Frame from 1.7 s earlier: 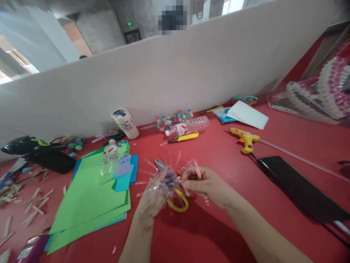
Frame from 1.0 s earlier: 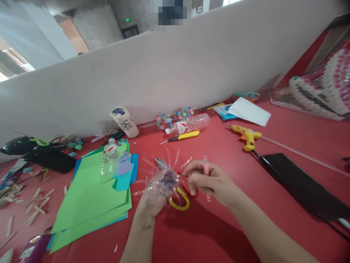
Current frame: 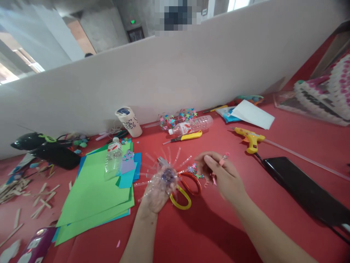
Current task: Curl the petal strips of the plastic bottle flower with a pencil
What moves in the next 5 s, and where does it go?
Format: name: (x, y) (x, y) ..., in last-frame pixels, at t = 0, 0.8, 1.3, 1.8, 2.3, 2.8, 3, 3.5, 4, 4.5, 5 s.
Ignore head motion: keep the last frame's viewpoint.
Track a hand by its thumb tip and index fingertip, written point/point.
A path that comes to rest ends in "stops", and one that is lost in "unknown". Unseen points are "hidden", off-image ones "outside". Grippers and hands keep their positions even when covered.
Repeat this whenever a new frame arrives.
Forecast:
clear plastic bottle flower: (168, 177) (164, 176) (169, 177) (172, 179) stops
pink pencil: (219, 167) (217, 160) (207, 175) (207, 177) (208, 177) (209, 176) (209, 176) (210, 175) (211, 175) (209, 174) (200, 178)
left hand: (167, 169)/(169, 171) (164, 166)/(166, 169) (168, 167)/(171, 172) (172, 168)/(174, 173) (174, 172)/(176, 173) (175, 172)/(176, 171) (175, 173)/(177, 172) (173, 171)/(174, 170) (173, 171)/(175, 171) (173, 171)/(174, 172) (170, 169)/(174, 173)
right hand: (205, 158)/(197, 162) (206, 154)/(201, 156) (188, 177)/(184, 174) (188, 180)/(187, 182) (189, 179)/(191, 181) (189, 178)/(192, 182) (189, 179)/(192, 183) (191, 178)/(189, 178) (192, 178)/(191, 179) (192, 181)/(191, 178) (185, 179)/(185, 182)

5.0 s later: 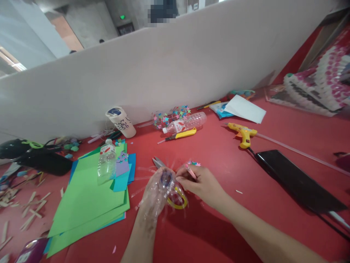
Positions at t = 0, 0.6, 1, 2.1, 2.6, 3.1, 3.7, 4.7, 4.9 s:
pink pencil: (194, 177) (197, 178) (197, 176) (198, 177) (197, 179) (197, 177) (203, 173) (200, 178) (201, 179)
right hand: (178, 179)/(179, 183) (178, 177)/(178, 183) (178, 176)/(178, 180) (182, 182)/(179, 184) (182, 185)/(183, 190) (183, 186)/(179, 184) (185, 175)/(178, 174) (181, 183)/(184, 183) (182, 183)/(183, 181)

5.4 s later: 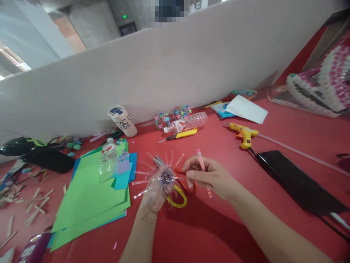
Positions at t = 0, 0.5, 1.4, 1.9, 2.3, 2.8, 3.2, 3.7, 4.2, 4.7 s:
clear plastic bottle flower: (166, 178) (165, 177) (159, 169) (160, 168) (165, 170) (168, 173) (164, 173) (164, 171) (168, 173) (168, 174)
pink pencil: (205, 173) (201, 179) (208, 165) (197, 170) (193, 175) (197, 177) stops
left hand: (166, 168)/(169, 172) (165, 169)/(168, 172) (154, 163)/(158, 163) (158, 165)/(159, 163) (163, 165)/(164, 165) (165, 164)/(167, 166) (162, 166)/(164, 165) (162, 166)/(164, 166) (166, 166)/(167, 165) (165, 165)/(167, 166)
right hand: (186, 173)/(186, 172) (186, 182)/(182, 177) (192, 159)/(193, 161) (182, 175)/(181, 173) (179, 181)/(176, 181) (182, 179)/(179, 184) (183, 180)/(177, 177) (182, 182)/(178, 180) (184, 181)/(181, 186) (184, 180)/(181, 185)

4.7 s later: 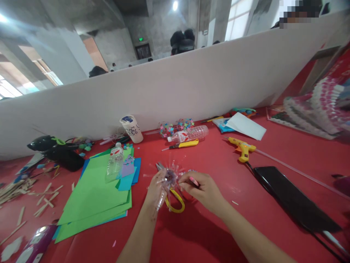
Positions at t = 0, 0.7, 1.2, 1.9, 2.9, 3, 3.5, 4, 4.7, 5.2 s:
pink pencil: (196, 183) (189, 189) (188, 191) (200, 186) (192, 182) (193, 182) (193, 182) (197, 180) (199, 176) (197, 176)
right hand: (183, 183)/(180, 188) (182, 187)/(175, 183) (180, 188)/(175, 186) (189, 183)/(185, 182) (180, 183)/(179, 187) (180, 183)/(179, 188) (180, 184)/(177, 185) (185, 181)/(183, 181) (187, 171)/(185, 167) (184, 178)/(183, 175)

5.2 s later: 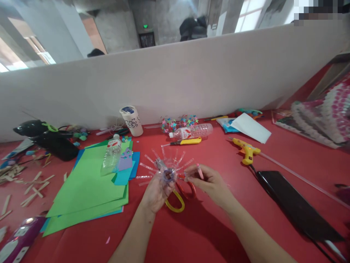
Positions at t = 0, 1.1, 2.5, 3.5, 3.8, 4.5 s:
pink pencil: (202, 176) (202, 181) (200, 181) (206, 178) (197, 174) (184, 171)
right hand: (188, 178)/(186, 175) (187, 183)/(187, 189) (186, 183)/(188, 190) (196, 176)/(194, 171) (197, 173)/(193, 171) (187, 185)/(186, 187)

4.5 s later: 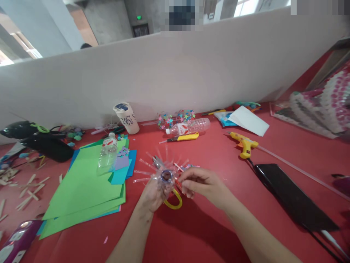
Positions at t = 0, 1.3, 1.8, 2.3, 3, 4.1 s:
left hand: (164, 167)/(169, 174) (164, 168)/(169, 173) (163, 168)/(168, 173) (166, 169)/(169, 167) (170, 171)/(170, 171) (165, 167)/(169, 174)
right hand: (183, 182)/(181, 184) (182, 185)/(184, 178) (186, 180)/(184, 182) (183, 175)/(181, 179) (180, 178)/(182, 185) (183, 181)/(180, 183)

